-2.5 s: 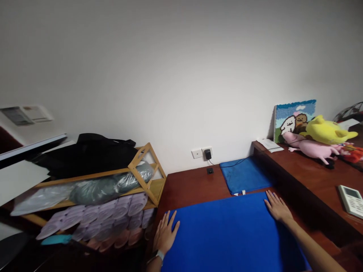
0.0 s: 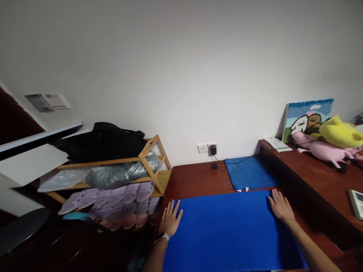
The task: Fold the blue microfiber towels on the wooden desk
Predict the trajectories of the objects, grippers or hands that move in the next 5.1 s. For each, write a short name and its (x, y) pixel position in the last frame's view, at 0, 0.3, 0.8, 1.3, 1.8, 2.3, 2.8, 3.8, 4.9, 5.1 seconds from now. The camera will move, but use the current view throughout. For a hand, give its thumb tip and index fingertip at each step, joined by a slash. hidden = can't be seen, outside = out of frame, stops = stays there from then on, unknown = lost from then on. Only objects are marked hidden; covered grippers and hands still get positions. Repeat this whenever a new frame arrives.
left hand: (181, 210)/(179, 200) (179, 220)/(178, 208) (182, 243)/(183, 226) (182, 242)/(182, 226) (183, 217)/(184, 206) (182, 211)/(180, 201) (182, 208)/(180, 201) (182, 207)/(180, 198) stops
right hand: (268, 198)/(270, 189) (229, 216)/(229, 200) (227, 230)/(229, 214) (285, 224)/(279, 211) (227, 214)/(226, 200) (257, 201)/(258, 191) (273, 199)/(272, 190) (214, 211)/(214, 199) (275, 198)/(272, 190) (275, 198)/(271, 190)

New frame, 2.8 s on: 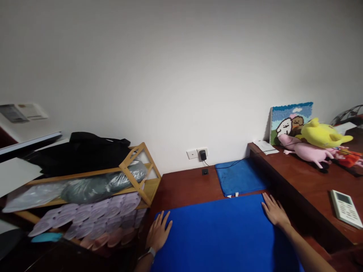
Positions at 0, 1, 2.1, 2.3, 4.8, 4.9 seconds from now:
royal blue microfiber towel: (227, 237) (227, 237) (227, 237) (227, 237) (207, 254) (198, 260)
left hand: (170, 220)/(169, 211) (170, 219)/(169, 208) (170, 217)/(169, 208) (169, 217)/(169, 208) (261, 265)/outside outside
right hand: (263, 203)/(262, 194) (203, 220)/(204, 207) (265, 202)/(262, 194) (265, 202)/(262, 194) (239, 185)/(241, 188) (217, 188)/(218, 189)

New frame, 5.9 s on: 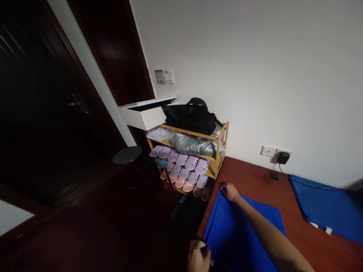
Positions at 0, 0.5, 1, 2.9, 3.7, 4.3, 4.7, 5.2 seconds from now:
royal blue microfiber towel: (241, 235) (240, 231) (261, 237) (276, 239) (264, 236) stops
left hand: (206, 246)/(207, 248) (204, 239)/(205, 244) (223, 259)/(213, 251) (242, 252)/(234, 246) (230, 258)/(228, 254) (262, 260)/(265, 253) outside/(313, 258) outside/(311, 259)
right hand: (222, 191)/(220, 190) (224, 187)/(223, 187) (344, 210)/(320, 197) outside/(289, 251) outside/(306, 271) outside outside (292, 220)/(292, 209)

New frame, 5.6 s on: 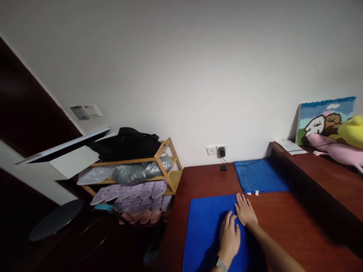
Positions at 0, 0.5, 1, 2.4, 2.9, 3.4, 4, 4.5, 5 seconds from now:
left hand: (235, 227)/(237, 215) (230, 209)/(228, 197) (202, 205)/(198, 196) (205, 204)/(201, 196) (204, 204)/(199, 195) (211, 201)/(207, 191) (239, 207)/(236, 195) (222, 208)/(218, 197) (204, 207)/(200, 196)

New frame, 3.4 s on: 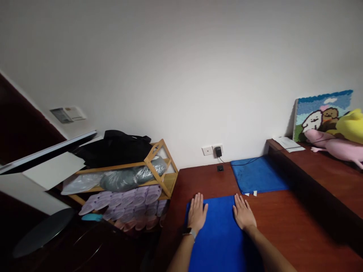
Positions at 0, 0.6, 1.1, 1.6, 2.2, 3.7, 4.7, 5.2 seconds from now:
left hand: (207, 204)/(204, 194) (237, 209)/(234, 196) (220, 211)/(215, 199) (201, 211)/(196, 199) (201, 209)/(196, 199) (199, 232)/(193, 218) (200, 228)/(193, 214) (236, 239)/(232, 220)
right hand: (234, 205)/(234, 195) (236, 207)/(234, 196) (235, 206)/(235, 195) (235, 206)/(235, 196) (234, 206)/(235, 196) (237, 217)/(237, 205) (238, 227)/(239, 214) (239, 229)/(238, 215)

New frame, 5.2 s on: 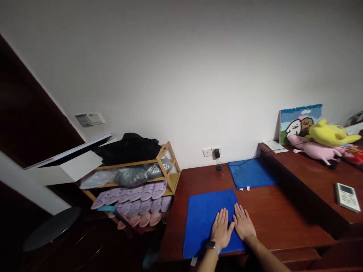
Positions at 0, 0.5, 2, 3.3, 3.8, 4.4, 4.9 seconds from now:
left hand: (232, 222)/(228, 209) (197, 225)/(192, 214) (233, 236)/(229, 219) (198, 241)/(193, 227) (236, 240)/(232, 222) (200, 245)/(195, 229) (198, 244)/(191, 229)
right hand: (234, 216)/(233, 206) (234, 215)/(234, 205) (237, 229)/(237, 216) (240, 238)/(240, 223) (238, 239)/(240, 223) (238, 239)/(240, 224) (237, 235)/(241, 221)

